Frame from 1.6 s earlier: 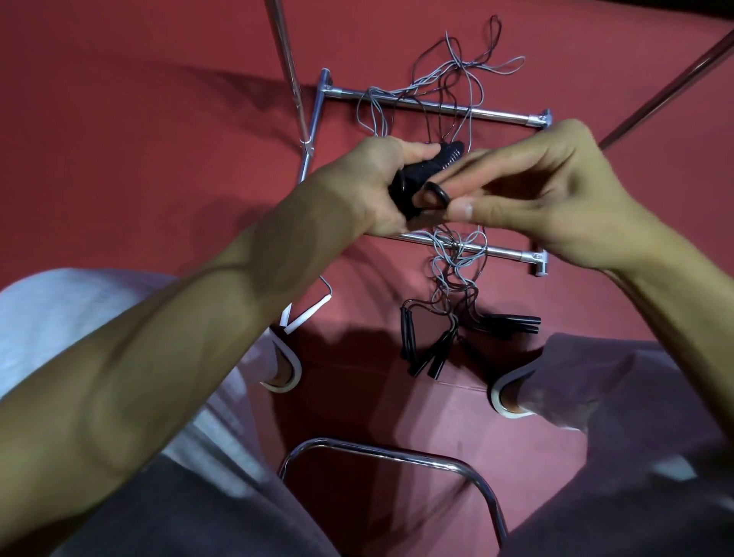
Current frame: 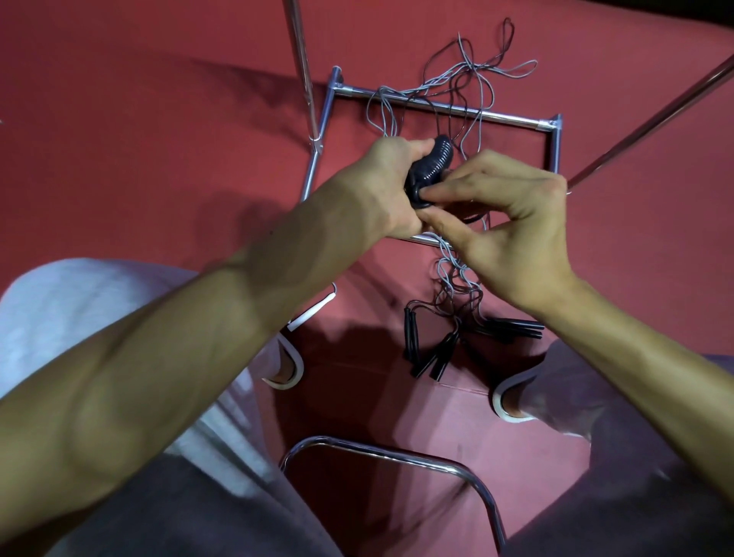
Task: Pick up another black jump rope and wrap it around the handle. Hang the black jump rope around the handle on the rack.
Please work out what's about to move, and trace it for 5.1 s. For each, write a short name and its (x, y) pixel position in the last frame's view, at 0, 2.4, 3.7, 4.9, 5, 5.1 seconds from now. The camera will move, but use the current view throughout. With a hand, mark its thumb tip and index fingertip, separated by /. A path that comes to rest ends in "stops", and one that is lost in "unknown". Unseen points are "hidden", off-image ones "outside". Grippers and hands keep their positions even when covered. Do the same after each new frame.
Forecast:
coiled black jump rope: (427, 172) (428, 209) (572, 159) hidden hidden hidden
left hand: (435, 160)/(448, 166) (474, 71)/(489, 145) (579, 87)/(590, 65) unknown
right hand: (422, 203)/(428, 189) (584, 101)/(560, 116) (614, 63)/(606, 53) unknown

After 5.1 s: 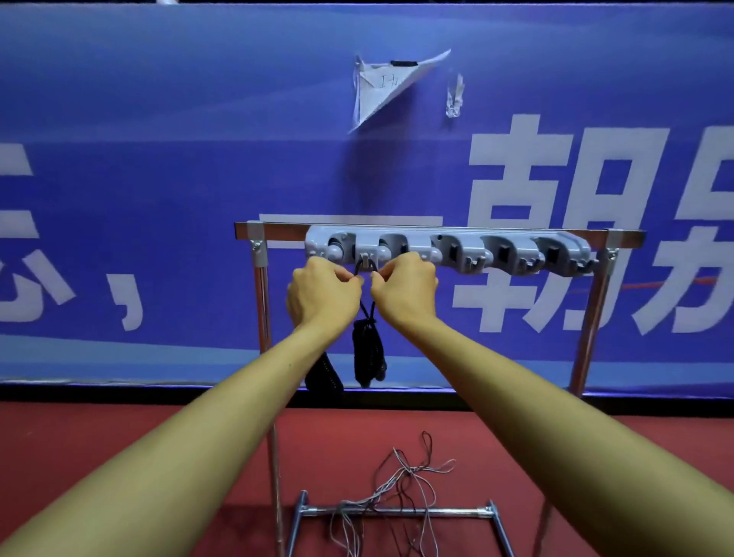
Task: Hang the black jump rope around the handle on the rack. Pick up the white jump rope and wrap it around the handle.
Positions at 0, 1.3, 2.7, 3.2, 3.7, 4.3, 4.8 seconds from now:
white-handled jump rope with gray cord: (346, 528) (346, 528) hidden outside outside outside outside
left hand: (355, 272)/(353, 281) outside unknown
right hand: (378, 271)/(379, 286) outside unknown

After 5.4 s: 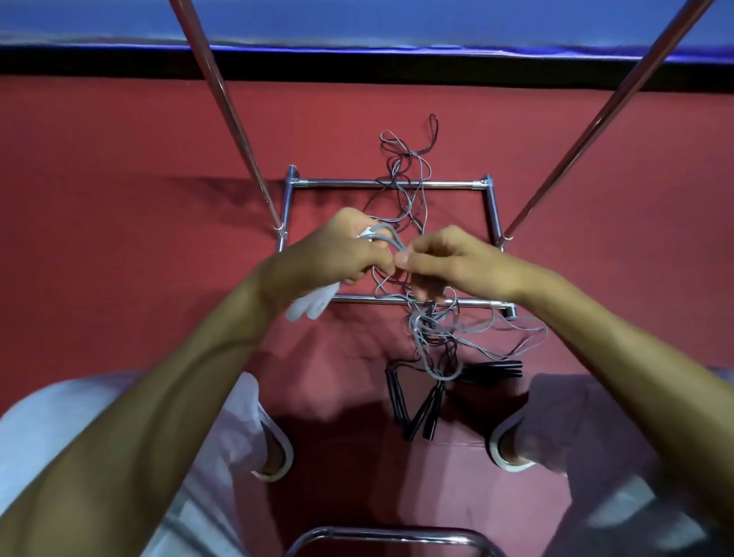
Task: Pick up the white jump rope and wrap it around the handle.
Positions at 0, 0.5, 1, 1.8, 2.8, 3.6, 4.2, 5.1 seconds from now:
white-handled jump rope with gray cord: (338, 273) (366, 248) (370, 286) (395, 189) (426, 277) (434, 264) (442, 205) (358, 182)
left hand: (393, 269)/(378, 268) (359, 228)/(345, 232) (372, 238)/(347, 247) (340, 178)/(343, 208) (409, 226)/(372, 255) (417, 221)/(383, 256) (402, 199)/(376, 224) (340, 230)/(324, 219)
right hand: (396, 260)/(407, 282) (412, 248)/(419, 250) (425, 212)/(447, 232) (419, 223)/(421, 244) (426, 234)/(436, 256) (428, 213)/(439, 231) (428, 221)/(449, 228) (403, 232)/(391, 248)

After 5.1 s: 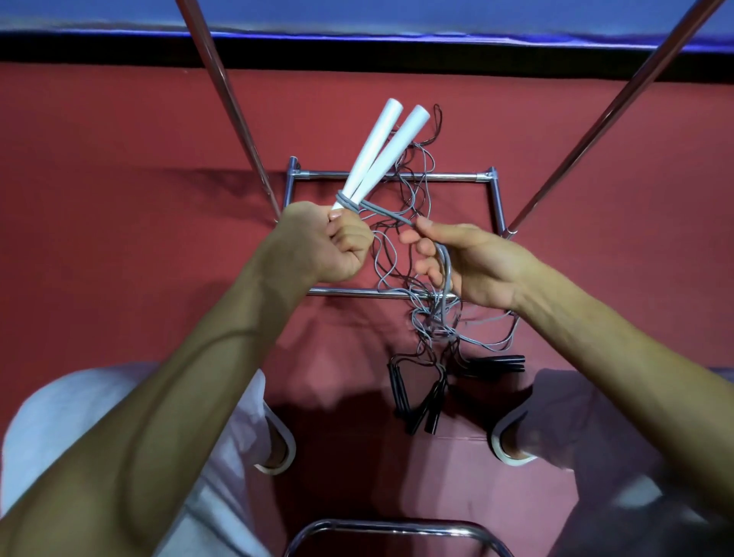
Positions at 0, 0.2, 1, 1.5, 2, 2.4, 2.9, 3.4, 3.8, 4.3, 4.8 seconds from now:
white-handled jump rope with gray cord: (367, 176) (358, 174) (384, 192) (390, 279) (429, 300) (438, 275) (438, 280) (438, 264) (436, 225) (377, 194) (349, 186)
left hand: (348, 225)/(331, 214) (337, 224)/(325, 212) (326, 180)/(327, 216) (363, 219)/(345, 226) (405, 249)/(374, 262) (408, 230)/(380, 258) (423, 224)/(392, 276) (416, 219)/(391, 251) (402, 216)/(378, 236) (356, 233)/(340, 235) (332, 233)/(316, 224)
right hand: (413, 227)/(400, 244) (410, 232)/(402, 238) (419, 225)/(430, 246) (415, 281)/(417, 266) (434, 253)/(463, 272) (425, 237)/(452, 249) (419, 239)/(417, 262) (418, 222)/(422, 231) (426, 250)/(441, 254) (420, 238)/(428, 234) (410, 239)/(399, 248)

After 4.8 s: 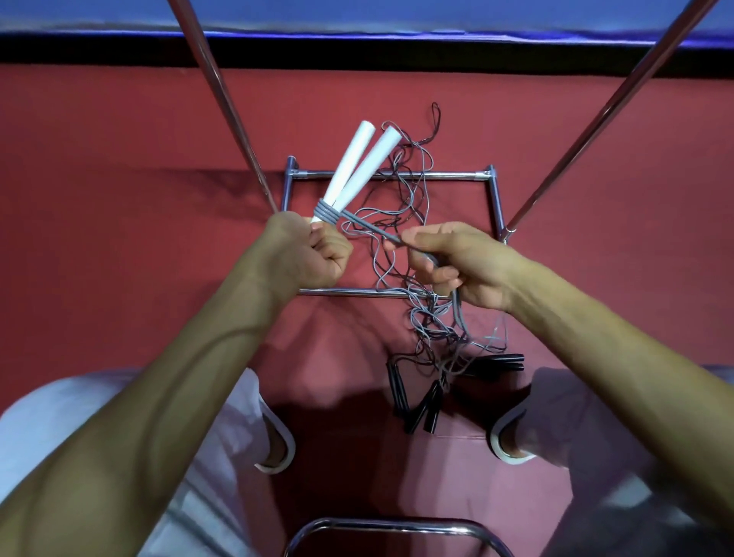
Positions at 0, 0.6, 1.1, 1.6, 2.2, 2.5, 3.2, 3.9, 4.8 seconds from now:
white-handled jump rope with gray cord: (343, 188) (339, 188) (370, 219) (374, 299) (424, 276) (423, 266) (422, 252) (388, 196) (353, 183)
left hand: (327, 235)/(310, 227) (320, 238)/(308, 228) (323, 200)/(322, 229) (359, 246)/(339, 248) (403, 222)/(365, 257) (405, 219)/(369, 254) (396, 207)/(382, 255) (354, 216)/(342, 231) (329, 231)/(316, 221)
right hand: (404, 241)/(393, 250) (409, 234)/(401, 259) (412, 240)/(421, 268) (399, 284)/(413, 285) (417, 247)/(411, 272) (413, 230)/(425, 262) (407, 205)/(418, 232) (399, 243)/(407, 256) (421, 250)/(400, 249)

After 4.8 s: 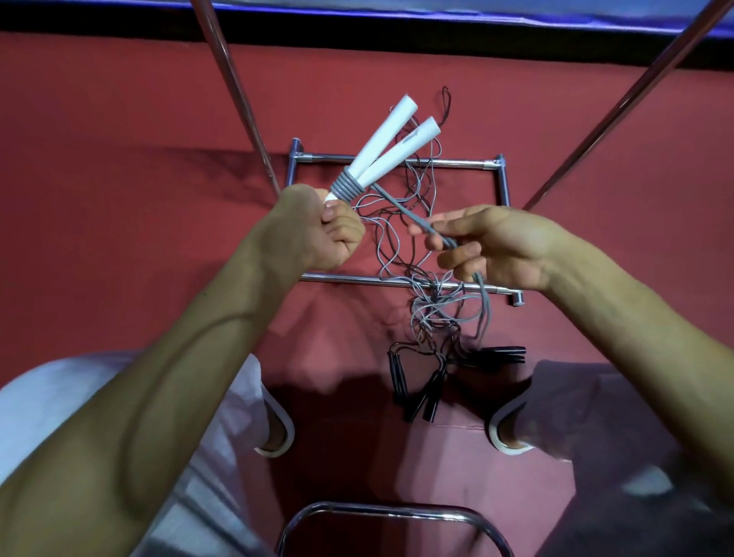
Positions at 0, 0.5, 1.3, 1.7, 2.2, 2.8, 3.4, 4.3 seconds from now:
white-handled jump rope with gray cord: (367, 164) (357, 163) (360, 159) (374, 178) (387, 258) (422, 240) (421, 243) (433, 221)
left hand: (339, 213)/(327, 202) (326, 217)/(319, 198) (330, 216)/(321, 194) (319, 157)/(319, 187) (363, 197)/(341, 202) (389, 188)/(367, 210) (395, 184)/(363, 220) (401, 179)/(386, 234)
right hand: (435, 237)/(413, 235) (434, 216)/(429, 207) (425, 210)/(429, 242) (422, 219)/(420, 235) (412, 262)/(422, 264) (445, 202)/(453, 226) (423, 215)/(442, 233) (449, 175)/(472, 213)

